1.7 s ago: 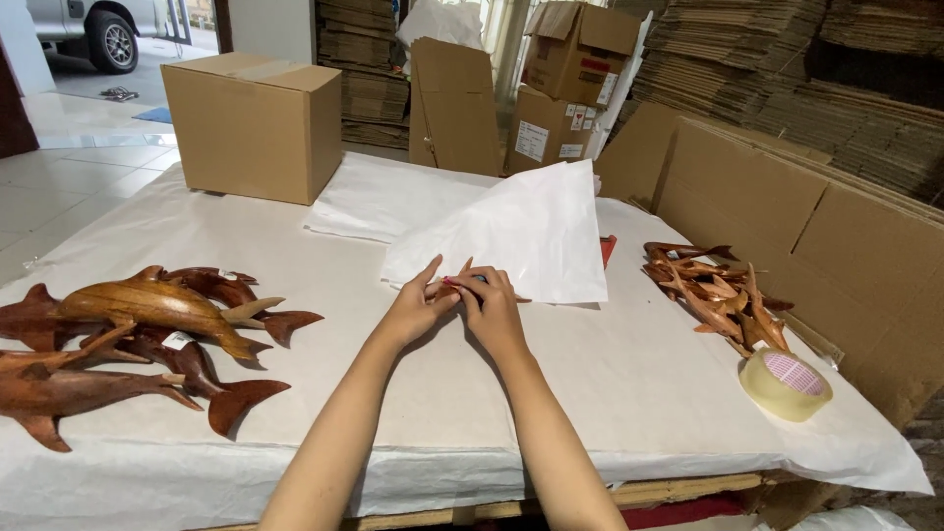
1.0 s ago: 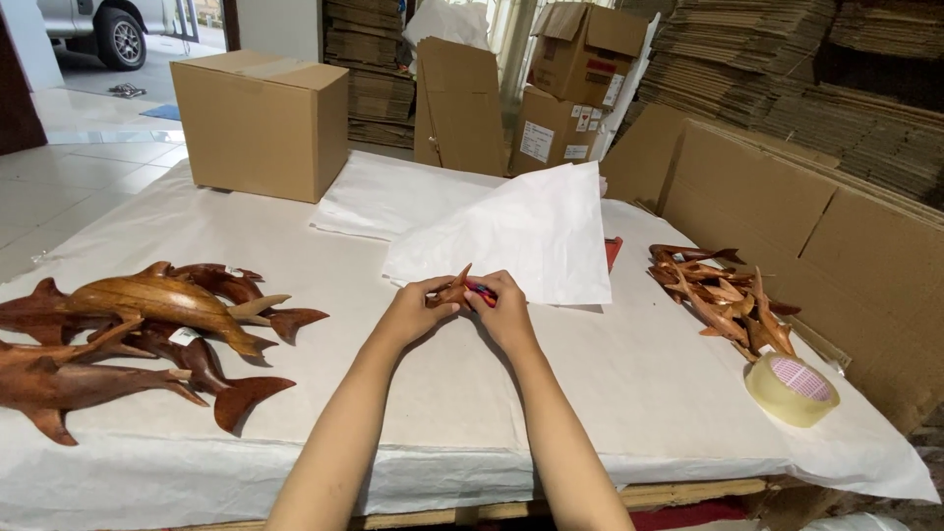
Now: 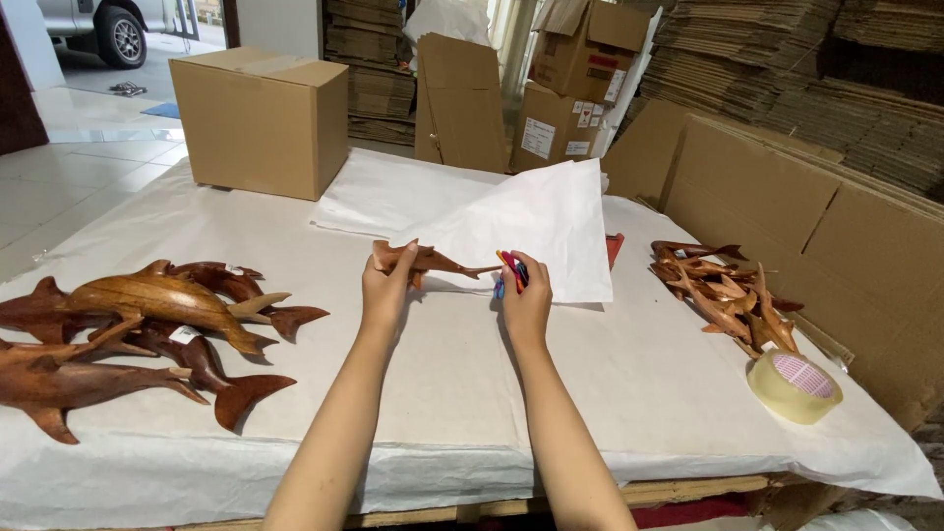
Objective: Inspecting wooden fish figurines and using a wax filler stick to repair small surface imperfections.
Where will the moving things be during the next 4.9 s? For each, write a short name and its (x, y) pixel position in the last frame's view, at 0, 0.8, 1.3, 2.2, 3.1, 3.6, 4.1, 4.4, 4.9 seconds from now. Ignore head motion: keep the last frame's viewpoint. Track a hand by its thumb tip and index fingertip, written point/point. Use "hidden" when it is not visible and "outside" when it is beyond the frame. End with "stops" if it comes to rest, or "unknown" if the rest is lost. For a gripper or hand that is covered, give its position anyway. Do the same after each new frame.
small wooden shark figurine: (423, 260) (452, 281) (456, 280) (439, 277) (493, 256) (480, 272) (470, 271) (480, 280) (487, 285)
small multicolored cloth: (510, 270) (463, 269) (475, 275) (465, 269) (510, 269) (519, 251) (492, 252) (516, 247) (516, 252)
left hand: (418, 242)/(407, 254) (436, 259)/(445, 262) (442, 259)/(461, 264) (410, 250)/(435, 264) (496, 306)/(484, 266) (480, 297)/(474, 283) (466, 282)/(465, 277) (470, 294)/(472, 287) (472, 306)/(474, 295)
right hand: (506, 268)/(513, 252) (456, 285)/(446, 261) (473, 267)/(474, 267) (461, 295)/(456, 250) (516, 254)/(517, 256) (512, 270)/(515, 242) (493, 264)/(488, 247) (513, 257)/(513, 243) (516, 262)/(513, 250)

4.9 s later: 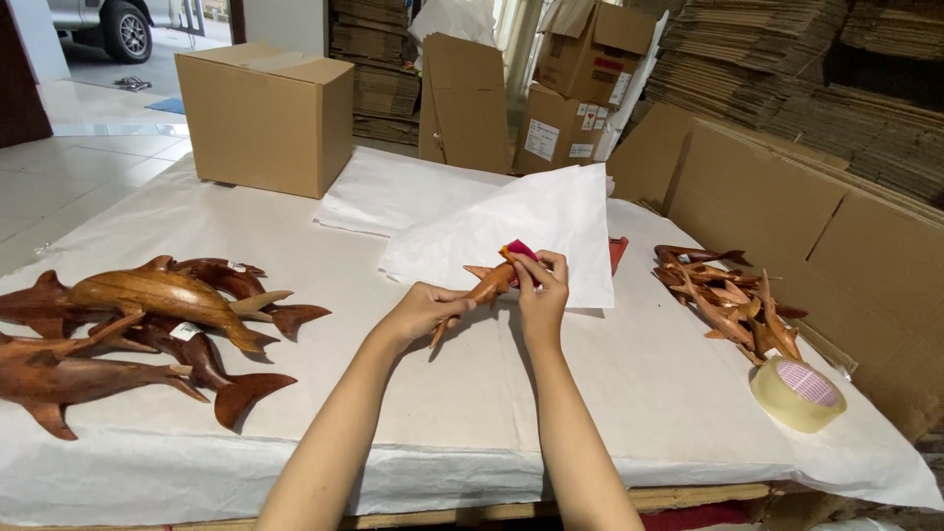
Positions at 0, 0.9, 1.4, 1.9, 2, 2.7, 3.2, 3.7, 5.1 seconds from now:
small wooden shark figurine: (488, 286) (494, 299) (516, 291) (495, 293) (495, 284) (471, 291) (454, 267) (449, 275) (430, 275)
small multicolored cloth: (518, 254) (539, 278) (562, 292) (531, 292) (534, 288) (506, 288) (502, 280) (497, 275) (461, 296)
left hand: (473, 307)/(476, 296) (471, 305)/(484, 302) (492, 313)/(481, 278) (469, 294)/(466, 283) (472, 286)/(468, 273) (466, 294)/(412, 245) (462, 267)/(449, 260) (445, 257)/(455, 244) (435, 246)/(433, 246)
right hand: (518, 264)/(515, 252) (526, 258)/(523, 279) (581, 267)/(560, 292) (541, 267)/(531, 302) (548, 265)/(535, 300) (492, 290)/(497, 283) (493, 270)/(491, 276) (487, 272)/(496, 258) (442, 308)/(448, 292)

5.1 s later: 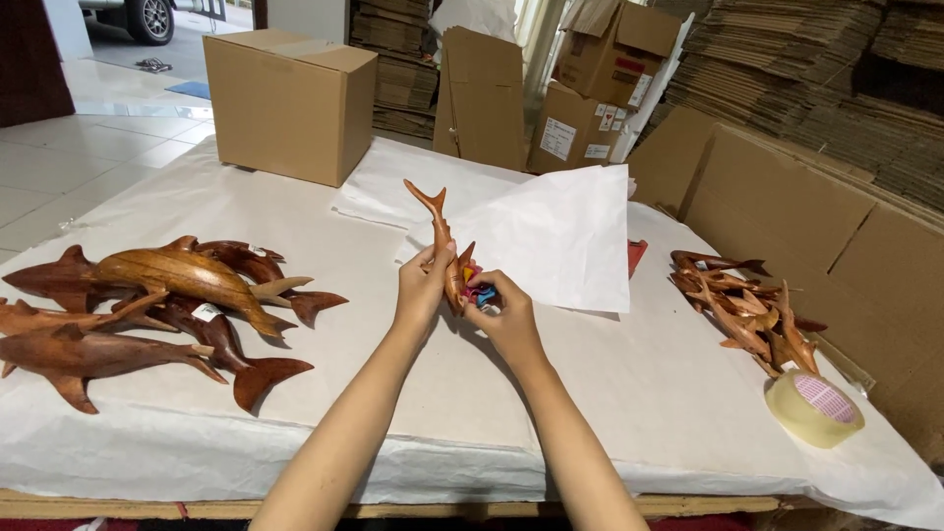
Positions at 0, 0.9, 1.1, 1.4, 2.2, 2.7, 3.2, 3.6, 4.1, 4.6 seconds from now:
small wooden shark figurine: (448, 268) (474, 277) (467, 277) (474, 286) (459, 270) (466, 265) (489, 261) (456, 252) (471, 258) (473, 254)
small multicolored cloth: (479, 291) (499, 274) (491, 286) (502, 280) (481, 273) (496, 267) (514, 279) (499, 248) (485, 279) (484, 281)
left hand: (456, 240)/(453, 240) (484, 252)/(490, 257) (479, 251)/(472, 247) (484, 261)/(489, 268) (458, 248)/(468, 256) (466, 252)/(464, 236) (499, 294)/(497, 238) (471, 260)/(459, 232) (477, 264)/(477, 239) (473, 261)/(476, 236)
right hand: (460, 302)/(467, 286) (492, 275)/(491, 265) (479, 282)/(480, 269) (490, 270)/(494, 260) (465, 296)/(466, 282) (507, 252)/(498, 243) (494, 274)/(499, 265) (502, 263)/(501, 242) (476, 272)/(468, 277) (461, 286)/(468, 267)

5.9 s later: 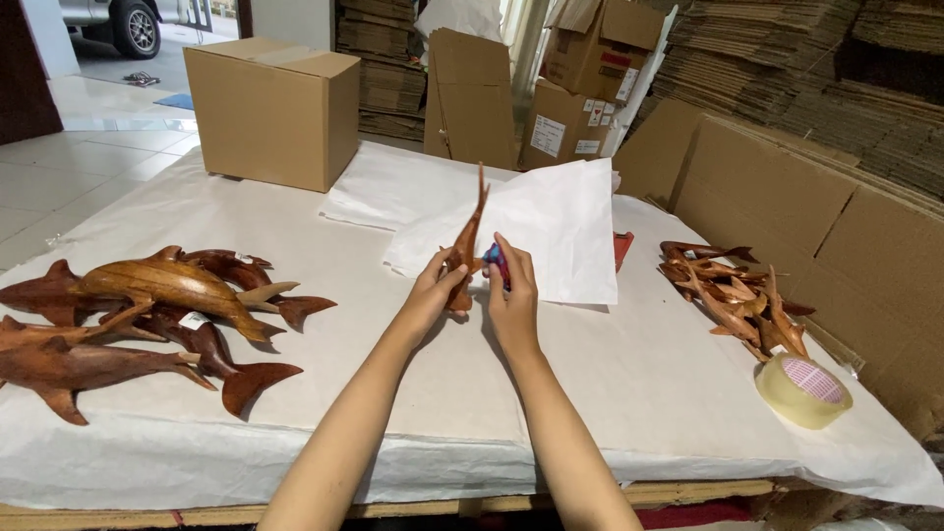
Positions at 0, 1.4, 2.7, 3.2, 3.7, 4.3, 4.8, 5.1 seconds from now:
small wooden shark figurine: (463, 254) (451, 262) (475, 285) (472, 291) stops
small multicolored cloth: (496, 261) (458, 292) (545, 260) (525, 257) (537, 255) (534, 268) (522, 249) (539, 262)
left hand: (469, 265)/(461, 251) (434, 249)/(449, 266) (472, 265)/(478, 288) (470, 277)/(475, 294) (470, 270)/(475, 291) (472, 274)/(476, 293) (473, 263)/(479, 288) (474, 271)/(480, 295)
right hand: (493, 267)/(496, 233) (443, 307)/(449, 289) (539, 258)/(549, 254) (520, 255)/(527, 249) (536, 252)/(536, 247) (540, 262)/(535, 252) (541, 250)/(512, 226) (537, 252)/(535, 243)

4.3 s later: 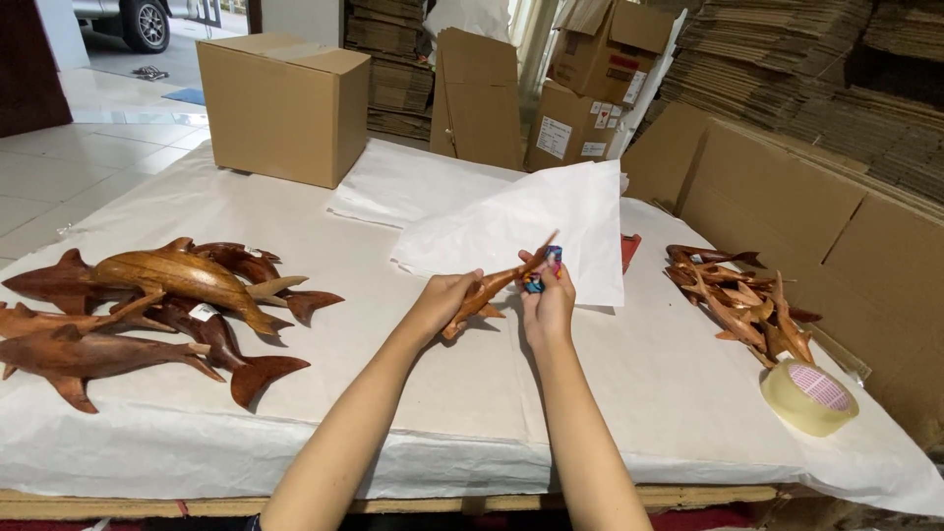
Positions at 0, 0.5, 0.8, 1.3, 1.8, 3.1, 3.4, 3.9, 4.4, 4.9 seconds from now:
small wooden shark figurine: (484, 292) (483, 290) (487, 293) (489, 276) (477, 267) (472, 268) (467, 262) (471, 267) stops
small multicolored cloth: (543, 270) (532, 250) (548, 264) (550, 275) (530, 251) (526, 259) (500, 270) (524, 268) (533, 268) (536, 268)
left hand: (482, 274)/(485, 293) (484, 263)/(489, 288) (484, 271)/(489, 295) (484, 271)/(484, 281) (486, 278)/(445, 228) (486, 283)/(473, 259) (479, 276)/(463, 253) (485, 280)/(471, 260) stops
right hand: (549, 264)/(543, 254) (551, 252)/(522, 228) (546, 254)/(544, 245) (574, 260)/(565, 252) (566, 246)/(548, 226) (525, 257)/(525, 249) (495, 268)/(496, 266) (521, 258)/(521, 256) (539, 253)/(538, 248) (532, 257)/(538, 250)

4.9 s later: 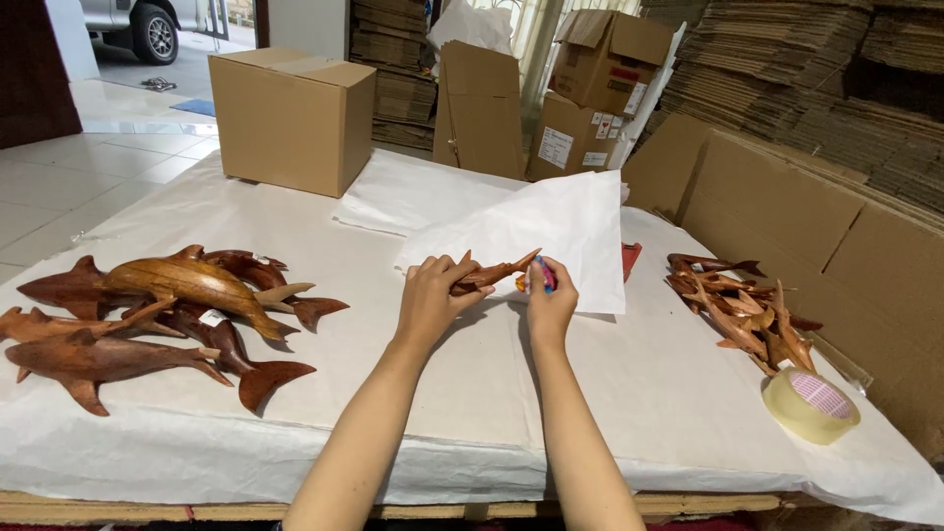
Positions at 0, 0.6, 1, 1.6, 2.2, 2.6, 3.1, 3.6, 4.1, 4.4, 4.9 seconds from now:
small multicolored cloth: (538, 276) (532, 277) (556, 279) (523, 271) (519, 271) (569, 266) (543, 270) (523, 276) (543, 269) (542, 269) (563, 269)
left hand: (490, 293)/(478, 269) (483, 296)/(474, 269) (501, 303)/(492, 276) (488, 271)/(479, 272) (489, 274)/(481, 279) (489, 283)/(480, 281) (489, 286)/(480, 282) (478, 303)/(477, 274) (478, 293)/(469, 243) (479, 297)/(468, 242) (459, 253)/(429, 249)
right hand: (535, 264)/(541, 258) (541, 257)/(526, 279) (575, 269)/(551, 293) (510, 264)/(520, 258) (508, 266)/(513, 251) (572, 263)/(575, 254) (541, 260)/(545, 254) (511, 268)/(516, 258) (547, 260)/(549, 252) (531, 264)/(540, 254) (555, 262)/(563, 252)

